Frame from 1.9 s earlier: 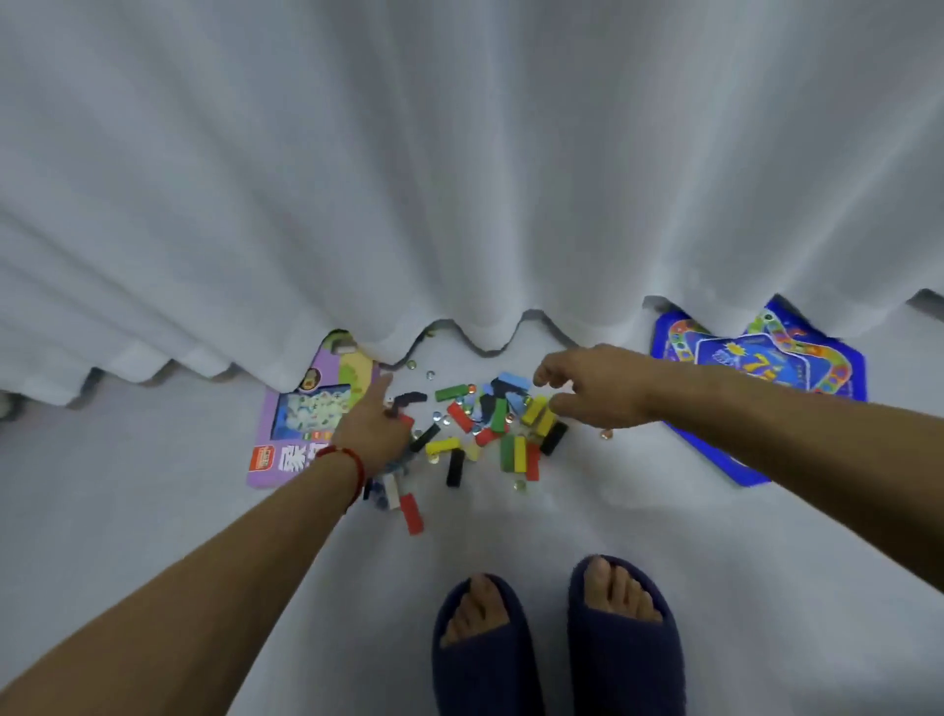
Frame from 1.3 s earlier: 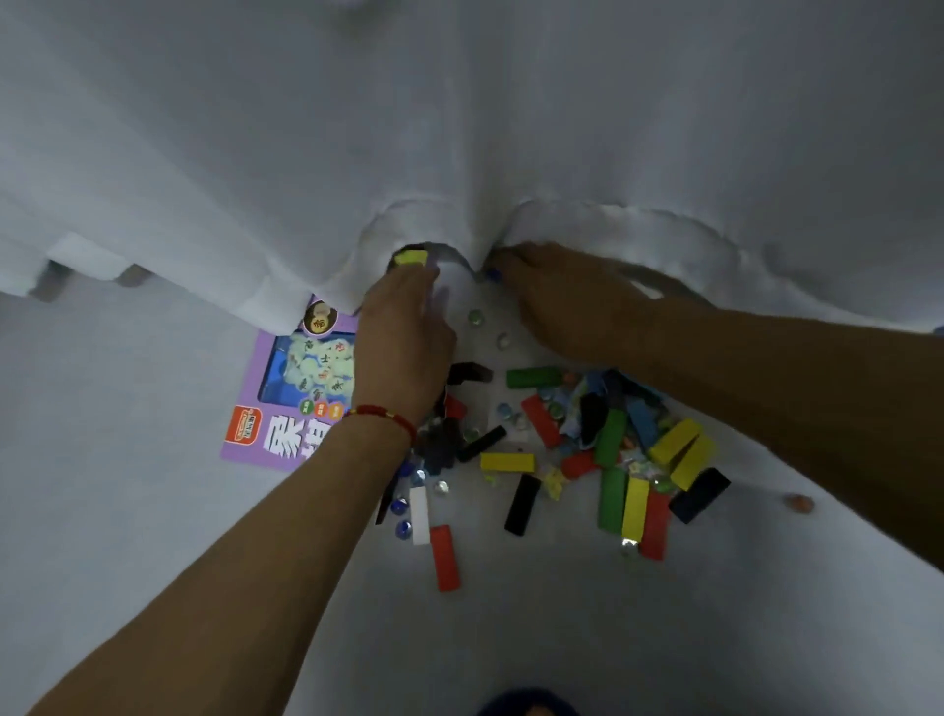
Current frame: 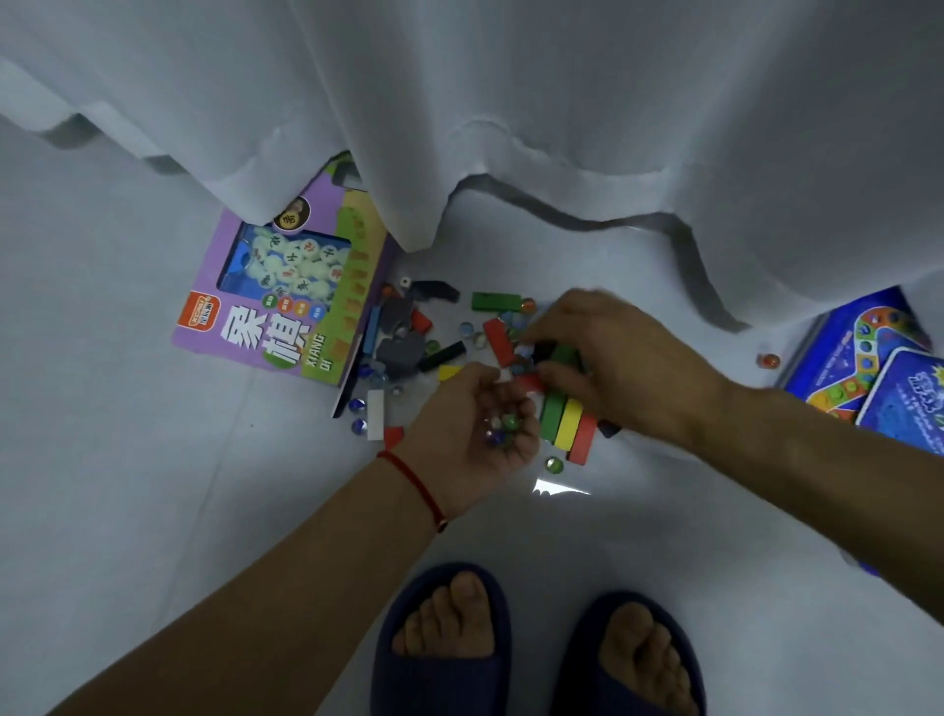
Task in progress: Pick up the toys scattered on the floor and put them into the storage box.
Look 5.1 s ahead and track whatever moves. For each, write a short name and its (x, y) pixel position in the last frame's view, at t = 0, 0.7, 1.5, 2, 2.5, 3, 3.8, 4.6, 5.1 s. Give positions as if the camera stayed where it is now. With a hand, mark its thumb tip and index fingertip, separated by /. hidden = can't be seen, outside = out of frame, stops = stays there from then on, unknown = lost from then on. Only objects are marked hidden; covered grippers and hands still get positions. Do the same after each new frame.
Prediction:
handful of glass marbles: (503, 430) (481, 419) hidden hidden hidden hidden hidden hidden hidden
bunch of blue and black puzzle pieces with green block: (555, 356) (558, 287) hidden hidden hidden hidden hidden hidden hidden
blue and yellow block pair: (607, 355) (607, 355) (607, 355) (607, 355) (607, 355) (607, 355) (607, 355) (591, 331) (613, 326)
left hand: (513, 373)/(523, 392) (474, 360)/(502, 386) unknown
right hand: (531, 373)/(518, 333) (540, 299)/(552, 280) unknown

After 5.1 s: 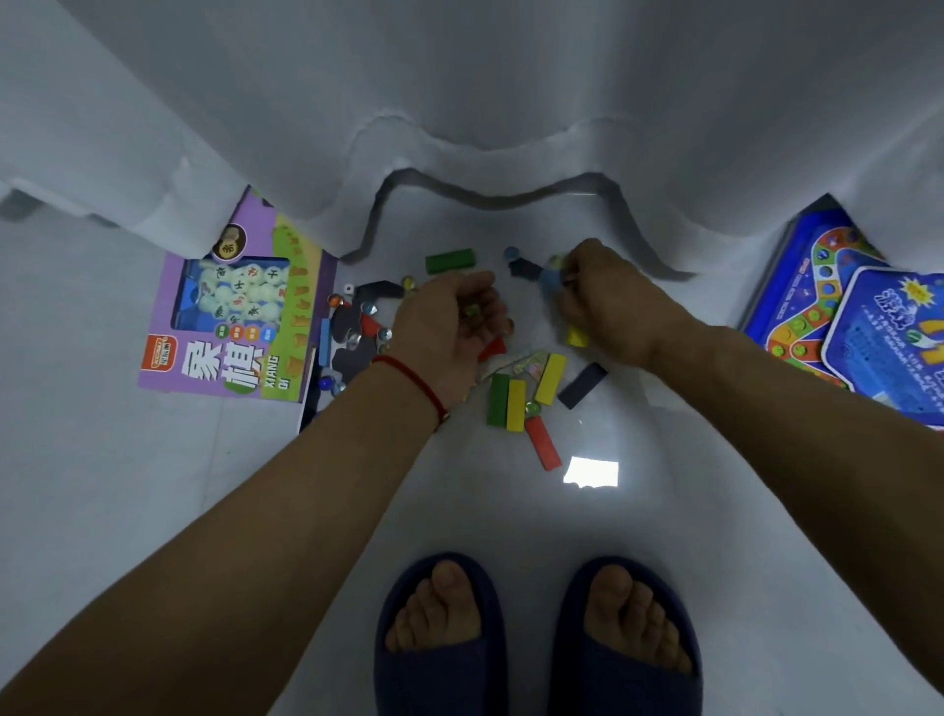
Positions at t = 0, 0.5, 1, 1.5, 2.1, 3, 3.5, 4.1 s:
blue and yellow block pair: (561, 295) outside hidden hidden hidden hidden hidden hidden
yellow block: (550, 378) (550, 378) (550, 378) (550, 378) (550, 378) (550, 378) (601, 376) (594, 454)
black block: (581, 385) (581, 385) (581, 385) (581, 385) (581, 385) (614, 353) (606, 414) (599, 475)
left hand: (482, 284)/(499, 285) outside unknown
right hand: (563, 284)/(574, 279) outside unknown

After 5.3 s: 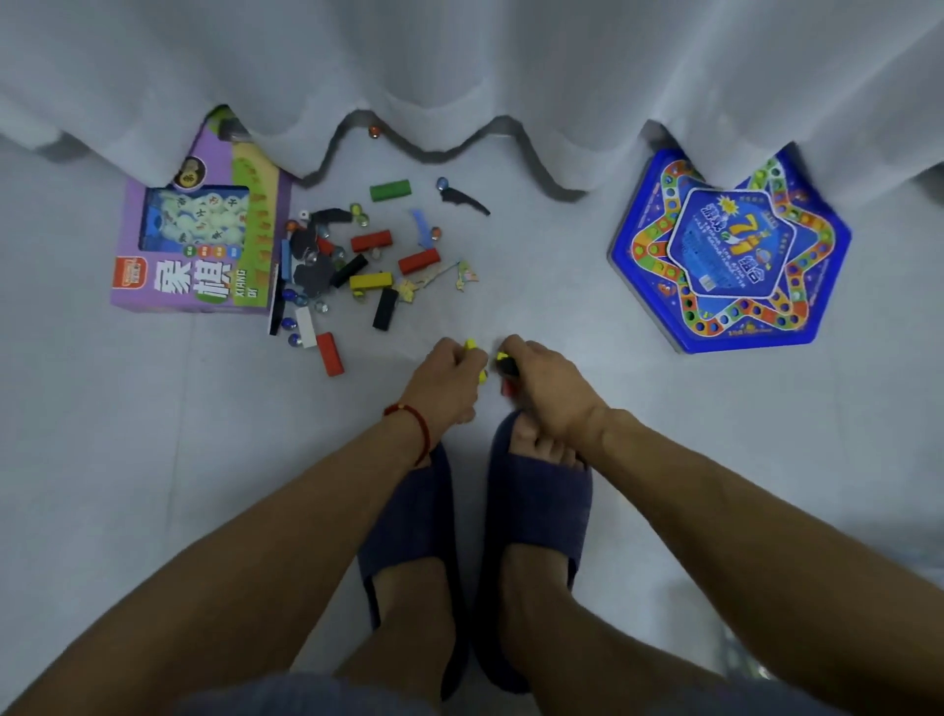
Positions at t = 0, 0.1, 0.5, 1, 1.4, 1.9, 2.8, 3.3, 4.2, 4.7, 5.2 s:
red block: (507, 387) (514, 386) (681, 344) outside outside hidden hidden hidden hidden hidden hidden
yellow block: (476, 360) (491, 364) (673, 288) outside hidden hidden hidden hidden hidden hidden hidden
yellow block: (501, 356) (516, 350) (722, 285) outside hidden hidden hidden hidden hidden hidden hidden
black block: (509, 366) (525, 364) (739, 319) hidden hidden hidden hidden hidden hidden hidden hidden
red block: (329, 353) (329, 353) (329, 353) (329, 353) (329, 353) (329, 353) (329, 353) (329, 353) (336, 324) (341, 305) (581, 182)
white block: (305, 326) (305, 326) (305, 326) (305, 326) (305, 326) (305, 326) (305, 326) (305, 326) (326, 292) (338, 272) (647, 436)
long black puzzle piece: (276, 303) (276, 303) (276, 303) (276, 303) (276, 303) (276, 303) (276, 303) (276, 301) (277, 297) (292, 302) (320, 230)
left hand: (481, 350)/(475, 367) (489, 348)/(494, 365) (690, 256)/(687, 279) unknown
right hand: (511, 379)/(507, 365) (521, 370)/(519, 369) (705, 296)/(690, 302) outside outside (523, 181)/(500, 169) (361, 128)/(353, 117) (294, 241)/(300, 253) (344, 331)/(321, 292) (337, 285)/(327, 258) (528, 159)/(504, 190)

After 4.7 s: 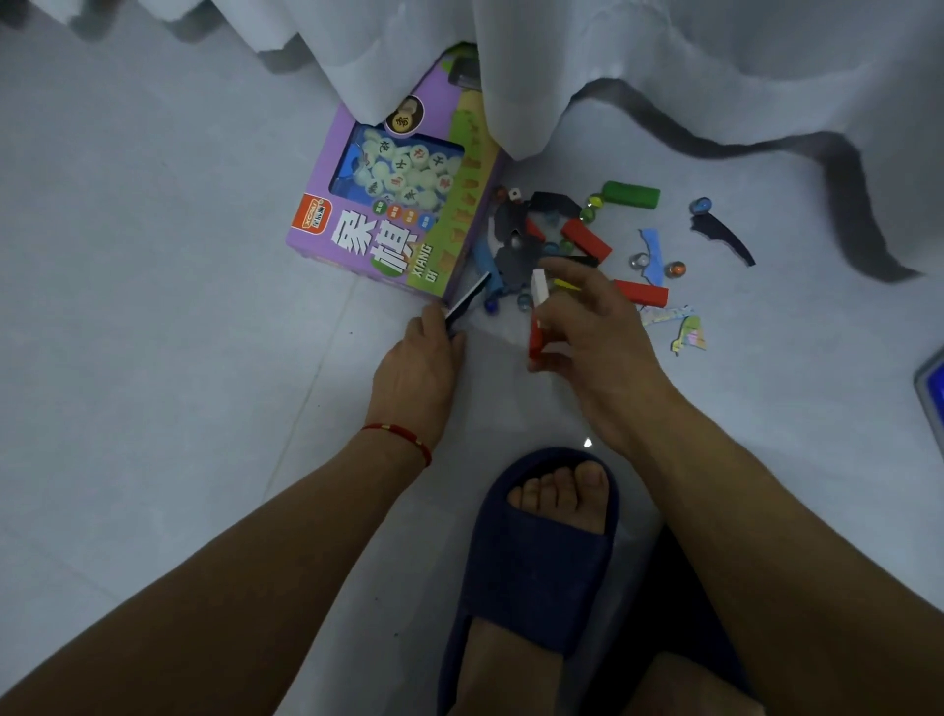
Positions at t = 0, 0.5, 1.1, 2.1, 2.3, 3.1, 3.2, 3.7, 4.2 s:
red block: (537, 337) outside hidden hidden hidden hidden hidden hidden hidden
white block: (540, 288) outside hidden hidden hidden hidden hidden hidden hidden
long black puzzle piece: (466, 300) (698, 324) hidden hidden hidden hidden hidden hidden hidden
red block: (640, 294) (640, 294) (640, 294) (640, 294) (640, 294) (640, 294) (626, 295) (651, 316) (545, 381)
left hand: (459, 326)/(441, 319) (643, 395)/(648, 414) unknown
right hand: (539, 307)/(535, 267) outside unknown

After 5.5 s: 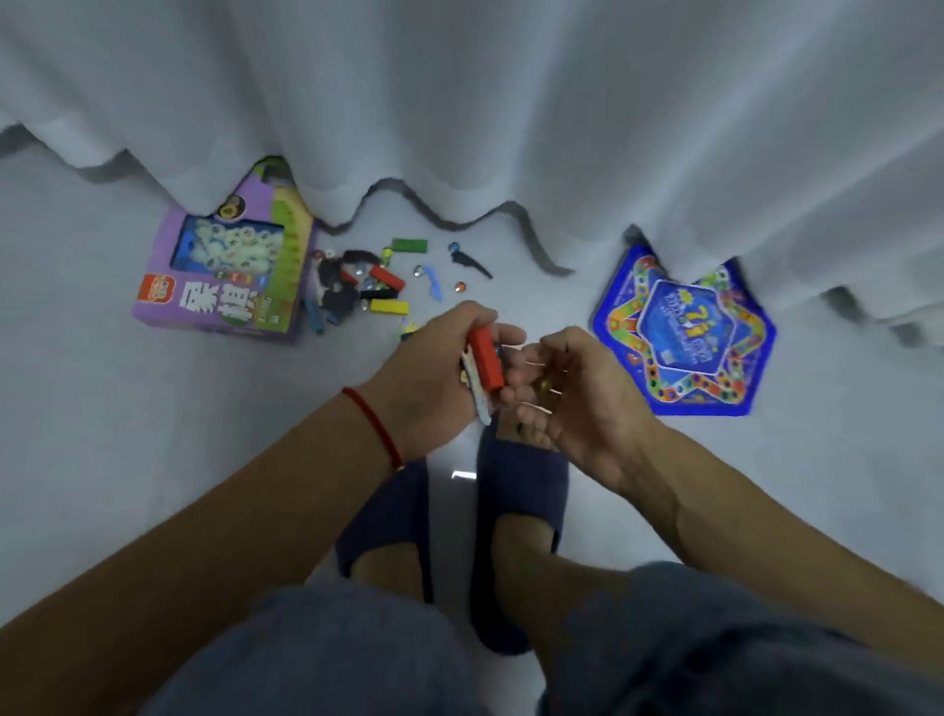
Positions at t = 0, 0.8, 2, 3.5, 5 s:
red block: (485, 359) outside hidden hidden hidden
left hand: (497, 319)/(523, 342) outside (433, 344)/(403, 313) (471, 303)/(466, 299) (421, 274)/(409, 255)
right hand: (540, 347)/(514, 361) outside (454, 286)/(464, 266) (648, 216)/(637, 204) (433, 291)/(448, 259)

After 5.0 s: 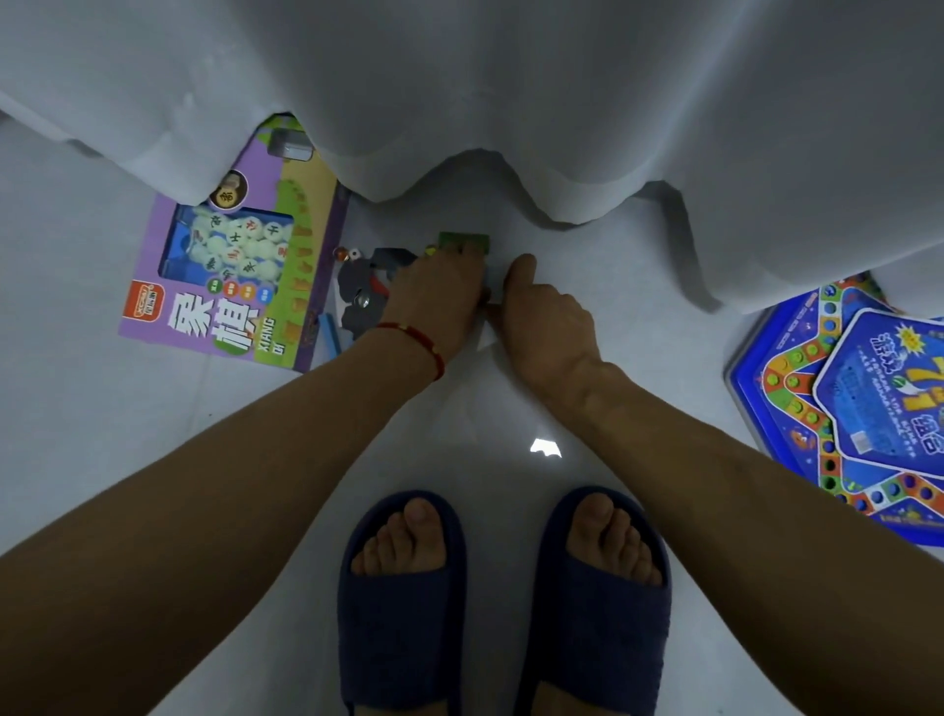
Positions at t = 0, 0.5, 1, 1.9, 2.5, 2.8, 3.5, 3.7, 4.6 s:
yellow block: (425, 334) (425, 334) (425, 334) (425, 334) (425, 334) (426, 330) (427, 323) (453, 336) (656, 438)
red block: (427, 290) (427, 290) (427, 290) (427, 290) (427, 290) (419, 293) hidden hidden (635, 432)
black block: (415, 314) (415, 314) (415, 314) (415, 314) (415, 314) (419, 311) (426, 304) (428, 306) (663, 371)
rounded dark gray puzzle piece: (361, 314) (361, 314) (361, 314) (361, 314) (361, 314) (361, 314) (390, 322) (392, 325) (436, 368)
left hand: (479, 282)/(465, 253) (497, 289)/(489, 282) outside unknown
right hand: (494, 307)/(520, 259) (503, 310)/(525, 288) outside unknown

